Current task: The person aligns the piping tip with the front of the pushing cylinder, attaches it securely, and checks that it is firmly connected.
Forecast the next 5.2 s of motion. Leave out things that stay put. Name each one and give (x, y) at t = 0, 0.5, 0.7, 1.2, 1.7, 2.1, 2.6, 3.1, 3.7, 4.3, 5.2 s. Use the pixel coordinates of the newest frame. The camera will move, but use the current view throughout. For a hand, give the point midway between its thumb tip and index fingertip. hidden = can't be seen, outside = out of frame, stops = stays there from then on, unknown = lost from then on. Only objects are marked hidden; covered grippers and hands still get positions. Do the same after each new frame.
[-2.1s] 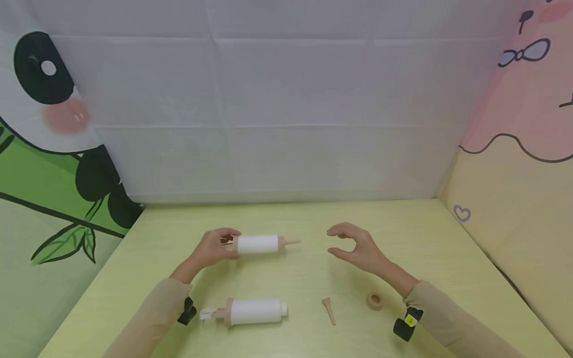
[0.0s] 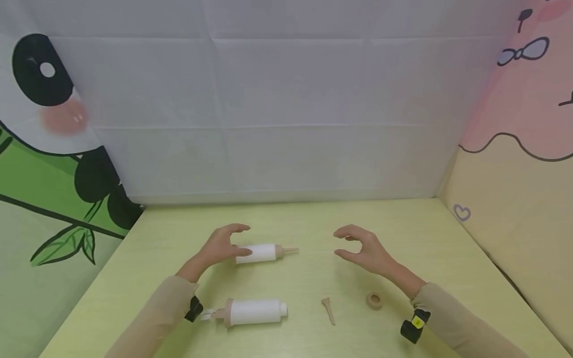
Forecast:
slim beige piping tip: (329, 310) (329, 310) (329, 310) (329, 310) (329, 310) (329, 310) (329, 310) (329, 312) (331, 311) (317, 286) (297, 259)
left hand: (244, 239) (274, 244) (278, 244) (299, 251) (313, 269) (321, 285) (321, 295) (319, 301) (319, 301) (305, 279) (285, 253)
right hand: (327, 244) (336, 244) (337, 245) (339, 245) (342, 253) (345, 261) (348, 265) (349, 270) unknown

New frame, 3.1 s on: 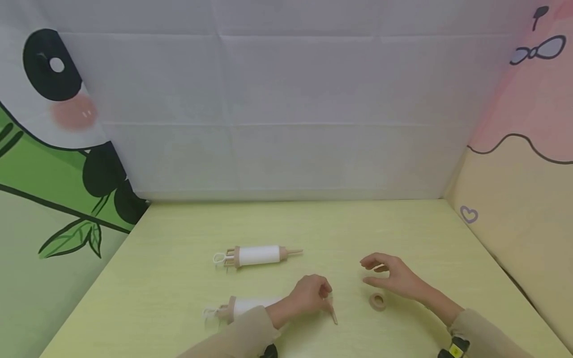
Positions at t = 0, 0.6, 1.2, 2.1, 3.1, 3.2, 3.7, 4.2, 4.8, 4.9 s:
slim beige piping tip: (332, 311) (334, 311) (320, 285) (301, 258) (296, 259) (295, 257) (297, 245) (300, 239) (304, 238) (306, 238)
beige screw collar ring: (378, 301) (378, 301) (378, 301) (377, 300) (358, 283) (354, 277) (333, 254) (316, 245) (310, 242) (310, 242)
left hand: (322, 300) (322, 300) (308, 278) (288, 252) (282, 253) (282, 251) (283, 240) (285, 235) (291, 236) (293, 237)

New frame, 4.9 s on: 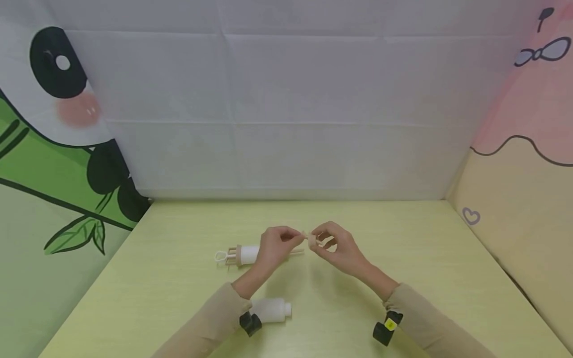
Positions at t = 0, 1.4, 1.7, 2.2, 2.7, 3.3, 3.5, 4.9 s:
white pushing cylinder with plunger: (261, 310) (261, 310) (261, 310) (261, 310) (261, 310) (261, 310) (261, 310) (268, 260)
slim beige piping tip: (309, 238) (321, 244) (323, 244) (328, 245) (335, 247) (339, 250) (341, 252) (335, 249)
beige screw collar ring: (312, 242) (310, 242) (311, 242) (318, 243) (323, 245) (328, 246) (329, 248) (323, 247)
left hand: (295, 236) (296, 239) (292, 238) (271, 244) (255, 259) (253, 294) (246, 297) (252, 263)
right hand: (304, 241) (301, 242) (302, 241) (309, 243) (315, 244) (320, 246) (321, 247) (314, 247)

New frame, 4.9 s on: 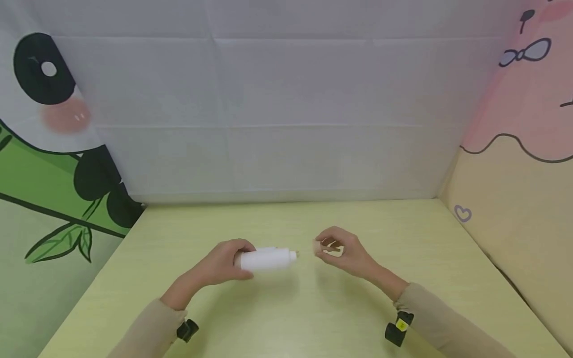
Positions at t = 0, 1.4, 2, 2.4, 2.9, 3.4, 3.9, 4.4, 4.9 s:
white pushing cylinder with plunger: (261, 261) (273, 254) (279, 253) stops
left hand: (247, 265) (258, 259) stops

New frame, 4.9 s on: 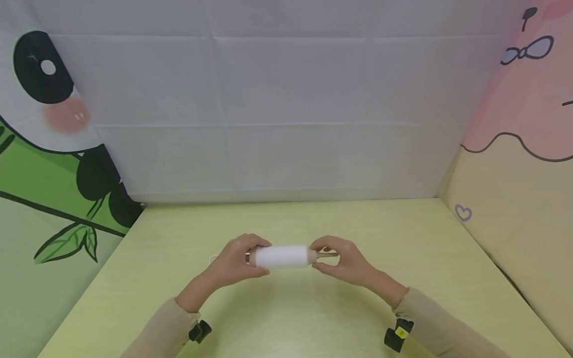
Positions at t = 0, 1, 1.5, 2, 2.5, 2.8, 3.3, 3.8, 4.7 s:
white pushing cylinder with plunger: (278, 258) (279, 258) (280, 261) (282, 259) (283, 260) (276, 263) (254, 271) (249, 282) (254, 291)
slim beige piping tip: (327, 255) (327, 257) (329, 259) (331, 255) (332, 256) (324, 262) (300, 268) (293, 279) (297, 288)
beige screw collar ring: (312, 256) (312, 257) (315, 260) (316, 256) (318, 257) (310, 261) (286, 269) (281, 279) (285, 288)
left hand: (262, 260) (262, 261) (264, 264) (265, 261) (263, 264) (256, 267) (235, 276) (232, 285) (235, 292)
right hand: (304, 258) (304, 260) (305, 262) (308, 259) (309, 260) (312, 257) (329, 255) (332, 257) unknown

